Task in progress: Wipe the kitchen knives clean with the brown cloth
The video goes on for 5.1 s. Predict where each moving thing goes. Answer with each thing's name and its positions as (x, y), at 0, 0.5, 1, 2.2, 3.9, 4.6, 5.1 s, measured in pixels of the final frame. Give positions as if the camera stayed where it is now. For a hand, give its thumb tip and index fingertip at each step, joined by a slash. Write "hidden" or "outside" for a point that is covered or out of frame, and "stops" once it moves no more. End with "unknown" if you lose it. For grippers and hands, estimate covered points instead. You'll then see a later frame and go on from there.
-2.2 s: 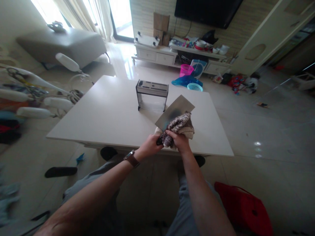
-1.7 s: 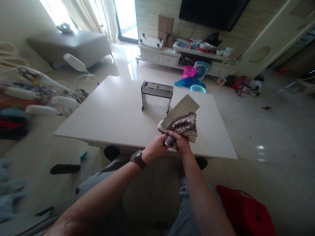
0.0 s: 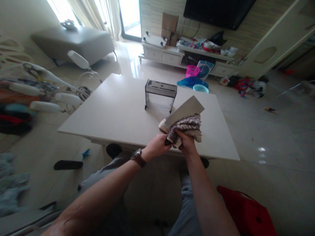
steel cleaver with black handle: (182, 113) (182, 115) (183, 113) (176, 111) (174, 111) (170, 114) (174, 113)
brown and beige cloth: (187, 128) (190, 129) (189, 127) (184, 126) (183, 126) (179, 122) (183, 126)
right hand: (174, 129)/(178, 129) (177, 131)/(181, 130) (175, 128)/(179, 128) (186, 129)/(184, 123) (185, 131)/(184, 127) (186, 128)/(183, 126) (182, 128)/(188, 123)

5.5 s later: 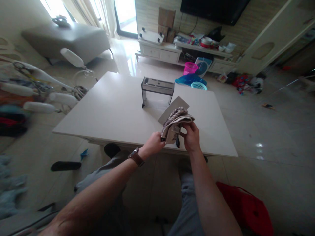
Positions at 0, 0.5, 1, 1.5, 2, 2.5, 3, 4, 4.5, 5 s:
steel cleaver with black handle: (170, 111) (180, 113) (181, 119) stops
brown and beige cloth: (178, 121) (183, 127) (193, 126) (190, 126) (188, 126) (189, 128) (189, 128) (186, 129) stops
left hand: (167, 141)/(168, 142) (169, 144)/(171, 144) (167, 146)/(165, 147) (168, 146)/(168, 146) (171, 147)/(171, 146) (174, 149)/(174, 146) (174, 149)/(173, 147) (170, 149)/(173, 146) stops
right hand: (183, 123)/(184, 121) (176, 127)/(178, 125) (188, 122)/(189, 122) (182, 123)/(184, 123) (182, 123)/(184, 122) (182, 124)/(185, 123) (182, 124)/(184, 123) (180, 125)/(182, 124) stops

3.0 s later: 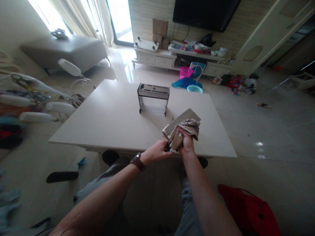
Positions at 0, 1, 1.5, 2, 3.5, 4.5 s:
steel cleaver with black handle: (178, 121) (177, 121) (177, 120) (177, 121) (172, 130) (170, 127)
brown and beige cloth: (186, 131) (183, 132) (182, 132) (182, 132) (192, 131) (197, 130)
left hand: (172, 153)/(171, 150) (168, 153)/(171, 150) (167, 152)/(170, 150) (168, 153)/(170, 150) (159, 151)/(158, 151) (152, 139)/(151, 141)
right hand: (179, 127)/(181, 126) (177, 129)/(179, 127) (176, 128)/(178, 127) (176, 128)/(178, 127) (187, 127)/(189, 127) (190, 126)/(193, 125)

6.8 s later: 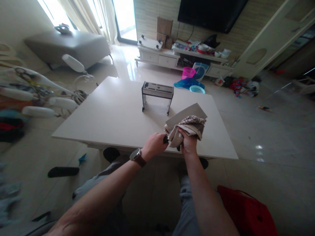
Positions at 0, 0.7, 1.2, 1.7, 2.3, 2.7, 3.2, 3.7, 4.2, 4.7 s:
steel cleaver with black handle: (181, 117) (182, 117) (188, 118) (192, 122) (185, 120) (178, 116) (179, 115) (181, 113) (189, 116) (179, 116)
brown and beige cloth: (188, 128) (183, 130) (189, 132) (196, 133) (187, 133) (181, 130) (179, 127) (185, 128) (190, 129) (182, 131)
left hand: (166, 142)/(166, 141) (167, 145)/(168, 145) (171, 143)/(172, 142) (175, 146)/(175, 146) (171, 146)/(172, 145) (161, 139)/(163, 136) (162, 143)/(163, 140) (162, 135)/(163, 133) (172, 144)/(173, 143) (162, 140)/(163, 139)
right hand: (178, 127)/(184, 125) (174, 129)/(178, 127) (179, 132)/(183, 129) (187, 131)/(190, 129) (177, 132)/(181, 130) (170, 129)/(177, 127) (168, 127)/(174, 124) unknown

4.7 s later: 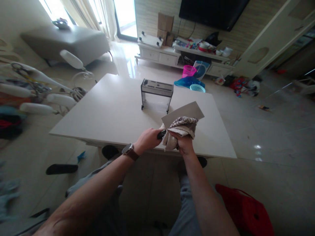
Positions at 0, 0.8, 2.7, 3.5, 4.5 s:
steel cleaver with black handle: (178, 115) (174, 115) (173, 126) (180, 114) (174, 109)
brown and beige cloth: (181, 129) (176, 127) (199, 130) (187, 129) hidden
left hand: (161, 138)/(162, 138) (158, 141)/(161, 140) (154, 134)/(156, 133) (168, 128)/(166, 133) (160, 126)/(157, 131)
right hand: (169, 131)/(175, 127) (166, 126)/(171, 124) (194, 126)/(196, 125) (183, 127)/(184, 125) unknown

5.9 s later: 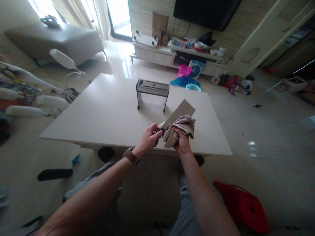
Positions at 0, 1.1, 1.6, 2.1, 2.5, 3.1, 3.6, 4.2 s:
steel cleaver with black handle: (176, 115) (176, 119) (171, 130) (170, 130) (177, 118) (176, 116) (179, 115) (183, 115)
brown and beige cloth: (181, 128) (182, 129) (194, 128) (195, 128) (186, 127) (179, 130) (179, 130) (184, 130)
left hand: (164, 131)/(158, 132) (165, 134)/(157, 133) (157, 137)/(153, 135) (157, 137)/(152, 135) (163, 133)/(159, 132) (162, 134)/(159, 132) (167, 132)/(163, 131) (171, 133)/(167, 132)
right hand: (173, 127)/(176, 125) (175, 128)/(179, 126) (189, 125)/(191, 124) (189, 125)/(191, 123) (180, 125)/(182, 124) (170, 130)/(174, 127) (171, 129)/(174, 126) (175, 130)/(178, 127)

